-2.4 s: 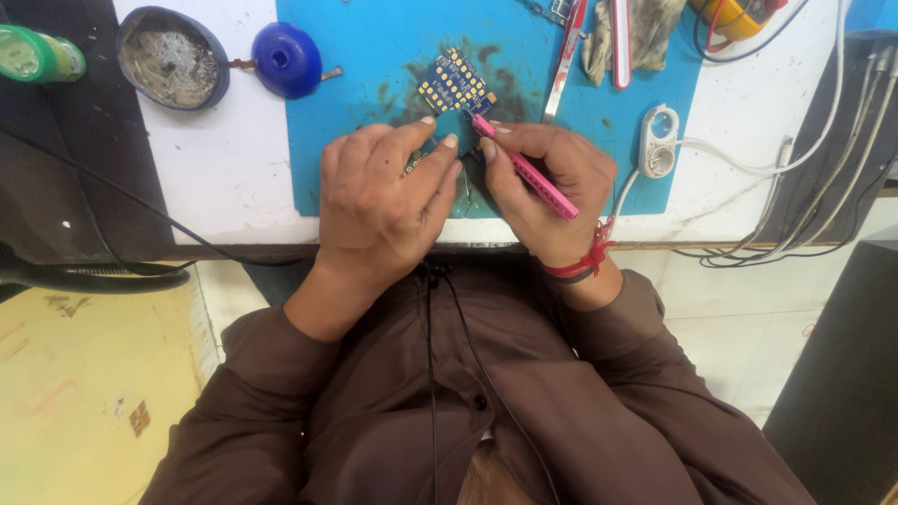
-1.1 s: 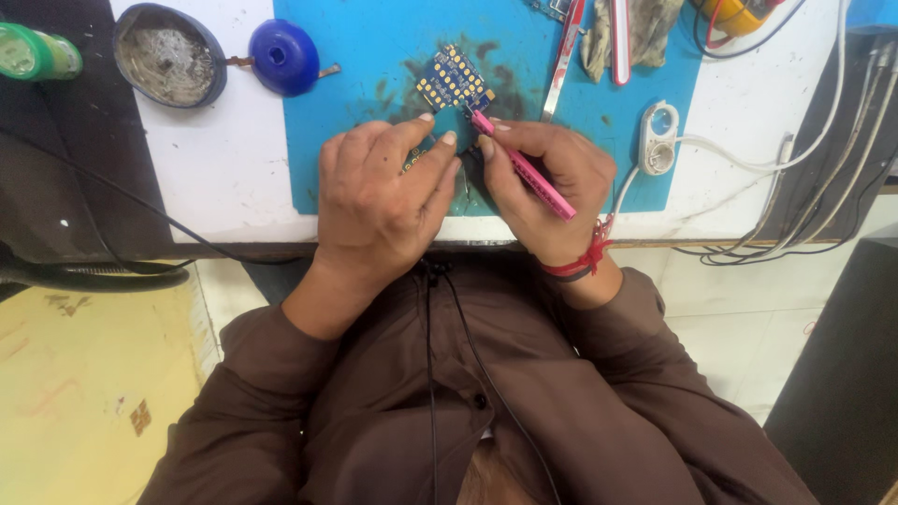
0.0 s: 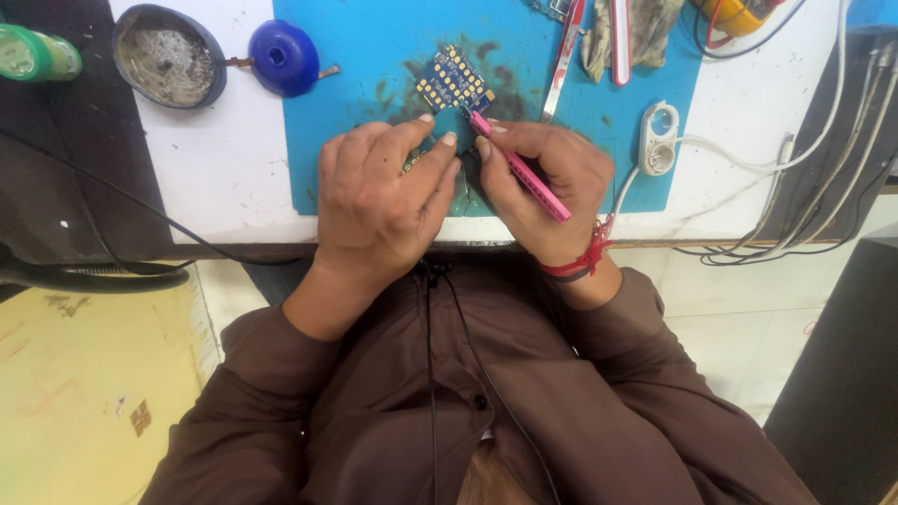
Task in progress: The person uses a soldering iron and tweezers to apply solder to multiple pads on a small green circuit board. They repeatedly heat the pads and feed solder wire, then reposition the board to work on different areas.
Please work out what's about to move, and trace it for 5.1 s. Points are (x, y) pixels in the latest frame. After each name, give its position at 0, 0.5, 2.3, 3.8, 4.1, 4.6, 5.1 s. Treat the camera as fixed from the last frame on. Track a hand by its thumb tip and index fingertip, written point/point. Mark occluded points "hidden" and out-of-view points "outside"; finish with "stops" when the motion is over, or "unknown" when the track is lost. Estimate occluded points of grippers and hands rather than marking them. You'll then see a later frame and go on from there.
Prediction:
pink utility knife: (519, 167) (519, 165) (591, 57) stops
green circuit board: (432, 142) (432, 142) (434, 161) (432, 151) stops
left hand: (454, 166)/(450, 133) (453, 165)/(450, 132) (35, 79)/outside (447, 160)/(424, 110) stops
right hand: (486, 143)/(496, 135) (482, 142)/(497, 134) (535, 129)/(564, 102) (527, 186)/(538, 167) (520, 182)/(533, 172) (511, 187)/(527, 174) (511, 188)/(525, 177)

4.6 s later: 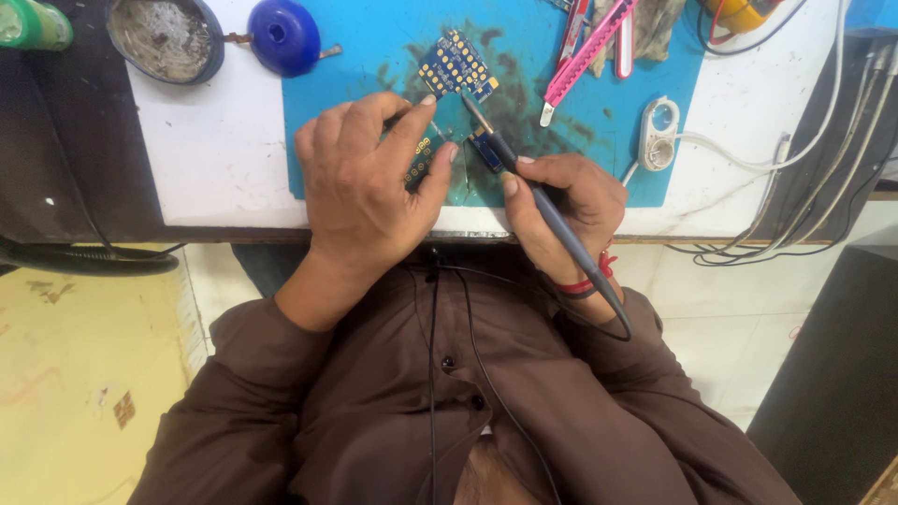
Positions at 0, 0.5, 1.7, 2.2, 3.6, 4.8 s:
grey soldering iron: (546, 206) (544, 206) (546, 208) (545, 207) (569, 201) (573, 197)
right hand: (510, 177)/(525, 165) (509, 178)/(523, 168) (510, 177)/(525, 167) (513, 177)/(527, 164) (540, 178)/(556, 143) (511, 143)/(527, 143)

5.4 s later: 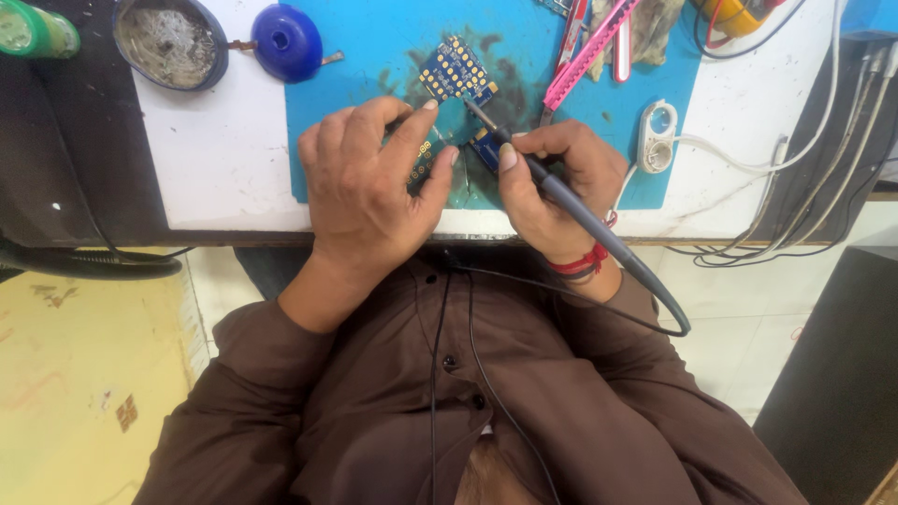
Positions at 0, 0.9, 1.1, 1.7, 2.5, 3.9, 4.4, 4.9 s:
grey soldering iron: (570, 201) (565, 203) (565, 201) (565, 201) (561, 204) (568, 203) (556, 222) (554, 227)
green circuit board: (432, 143) (432, 145) (433, 144) (433, 144) (434, 143) (433, 140) (440, 127) (443, 117)
left hand: (449, 151)/(429, 105) (449, 153)/(428, 106) (449, 153)/(428, 106) (450, 153)/(426, 105) (449, 153)/(430, 104) (430, 167)/(413, 115) (440, 164)/(426, 117) (443, 160)/(437, 132)
right hand: (509, 147)/(524, 145) (506, 148)/(521, 145) (508, 145)/(522, 142) (508, 145)/(524, 140) (511, 150)/(531, 142) (517, 156)/(533, 136) (505, 175)/(524, 162) (502, 178)/(517, 173)

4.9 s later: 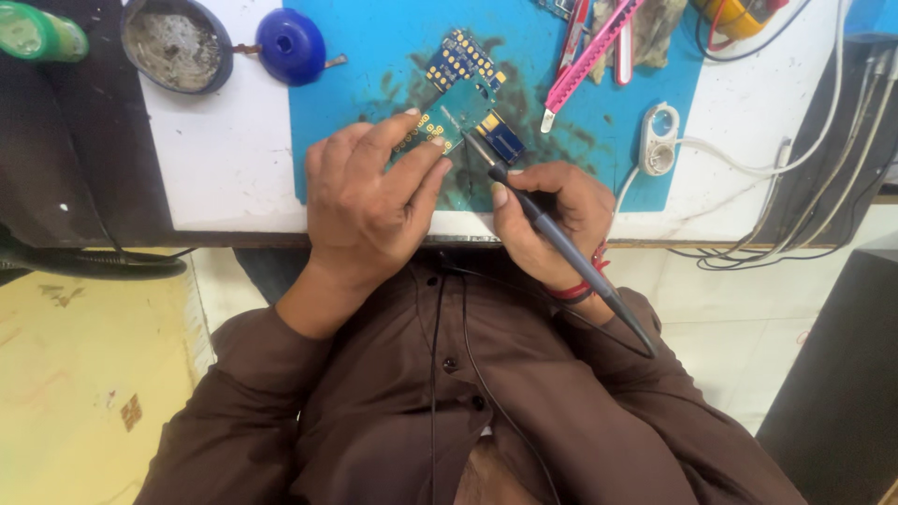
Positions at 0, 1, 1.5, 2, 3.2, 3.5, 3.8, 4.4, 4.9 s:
grey soldering iron: (553, 233) (546, 232) (542, 230) (542, 230) (537, 230) stops
right hand: (501, 184)/(515, 179) (494, 184)/(513, 176) (491, 183)/(510, 174) (491, 185)/(509, 176) (484, 187)/(501, 173) (482, 186)/(501, 171) stops

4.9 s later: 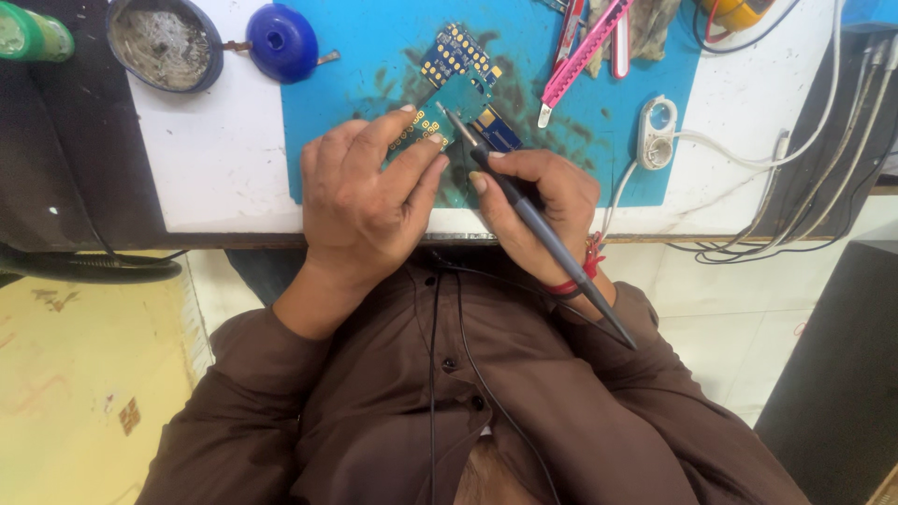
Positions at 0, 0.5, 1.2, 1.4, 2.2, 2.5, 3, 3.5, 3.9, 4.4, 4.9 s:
grey soldering iron: (533, 222) (532, 221) (532, 221) (532, 221) (529, 221) (528, 222) (527, 221) (546, 212) (547, 212) (579, 214) (612, 245)
left hand: (440, 162)/(433, 135) (441, 163)/(433, 134) (440, 162)/(433, 135) (440, 162)/(433, 135) (440, 162)/(433, 135) (440, 162)/(433, 135) (440, 162)/(433, 135) (439, 161)/(430, 129) (440, 158)/(421, 137) (438, 160)/(413, 135) (438, 162)/(414, 134)
right hand: (477, 178)/(498, 161) (476, 177)/(496, 160) (475, 178)/(496, 160) (475, 179)/(495, 161) (468, 180)/(490, 160) (468, 182)/(490, 161) (468, 179)/(489, 158) (489, 174)/(511, 151) (495, 174)/(516, 151) (538, 166)/(554, 158) (572, 184)/(588, 182)

